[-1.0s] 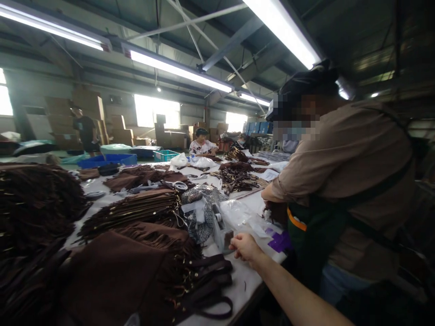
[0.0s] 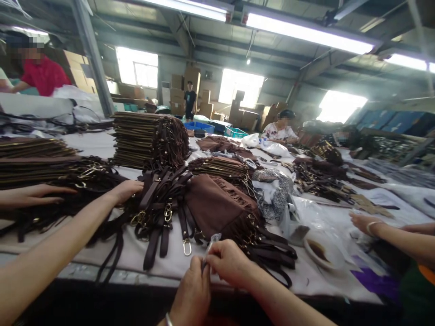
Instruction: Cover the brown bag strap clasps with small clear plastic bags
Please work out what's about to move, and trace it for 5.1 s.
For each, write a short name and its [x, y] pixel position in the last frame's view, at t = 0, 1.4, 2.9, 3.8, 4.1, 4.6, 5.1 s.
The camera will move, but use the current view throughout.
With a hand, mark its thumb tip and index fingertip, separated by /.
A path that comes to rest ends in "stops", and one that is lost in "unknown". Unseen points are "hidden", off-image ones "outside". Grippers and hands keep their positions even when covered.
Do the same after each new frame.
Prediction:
brown strap with metal clasp: [206, 261] [213, 265] [216, 284] [239, 297] stops
small clear plastic bag: [211, 244] [216, 254] [217, 260] [227, 265] stops
left hand: [210, 266]/[211, 271] [213, 265]/[215, 274] [221, 272]/[221, 291] unknown
right hand: [210, 258]/[208, 267] [222, 265]/[217, 257] [217, 273]/[218, 264] [229, 279]/[224, 280] [228, 278]/[225, 282] [228, 278]/[228, 288] [229, 276]/[226, 287]

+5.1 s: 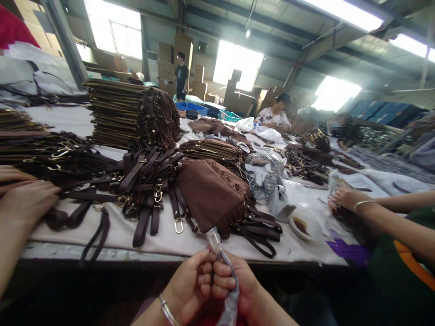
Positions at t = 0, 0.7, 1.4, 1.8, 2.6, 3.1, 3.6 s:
brown strap with metal clasp: [227, 270] [222, 275] [216, 275] [213, 272] [210, 264] [206, 263] [213, 261]
small clear plastic bag: [215, 243] [210, 244] [206, 243] [203, 240] [204, 243] [202, 241] [208, 240]
left hand: [215, 252]/[215, 262] [213, 254]/[214, 266] [208, 253]/[207, 262] [203, 258]/[204, 269] [204, 258]/[205, 267] [207, 260]/[206, 275] [211, 239]/[215, 249]
right hand: [218, 250]/[215, 260] [219, 250]/[214, 241] [208, 249]/[208, 256] [203, 238]/[204, 246] [207, 254]/[214, 266] [206, 266]/[207, 273] [217, 256]/[210, 268]

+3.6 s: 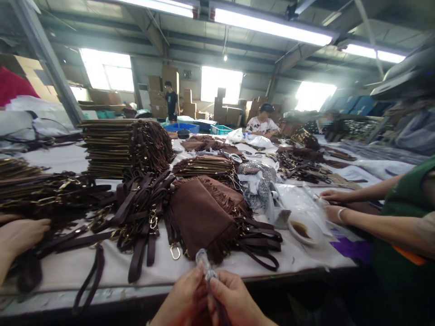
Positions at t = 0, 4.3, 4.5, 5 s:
brown strap with metal clasp: [211, 285] [231, 254] [218, 264] [225, 279]
small clear plastic bag: hidden [233, 247] [220, 259] [223, 271]
left hand: [207, 262]/[213, 272] [220, 248]/[221, 250] [216, 250]/[218, 256] [216, 251]/[214, 258]
right hand: [213, 279]/[209, 294] [238, 246]/[235, 248] [224, 262]/[222, 265] [225, 265]/[228, 277]

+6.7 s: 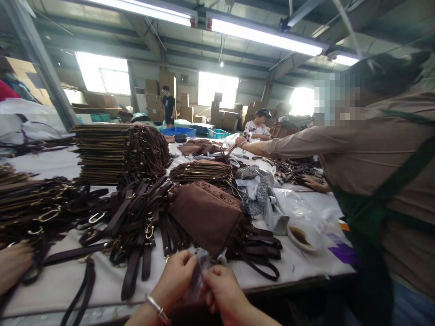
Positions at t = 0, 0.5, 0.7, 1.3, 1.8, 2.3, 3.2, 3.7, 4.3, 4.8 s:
brown strap with metal clasp: [200, 279] [202, 261] [198, 265] [200, 270] [202, 271] [200, 273] hidden hidden [221, 283] [206, 292]
small clear plastic bag: [199, 273] [202, 255] [197, 261] [197, 268] [198, 266] [198, 267] hidden hidden [205, 274] [200, 280]
left hand: [200, 256]/[199, 268] [208, 253]/[208, 261] [204, 259]/[203, 269] [197, 271]/[201, 274] [198, 265]/[202, 276] [199, 264]/[196, 281] unknown
right hand: [201, 266]/[204, 281] [210, 266]/[203, 257] [204, 264]/[204, 266] [200, 266]/[200, 266] [202, 270]/[200, 265] [198, 273]/[203, 272] [289, 201]/[289, 205] [287, 216]/[285, 218] [240, 260]/[239, 268] [206, 276]/[203, 288]

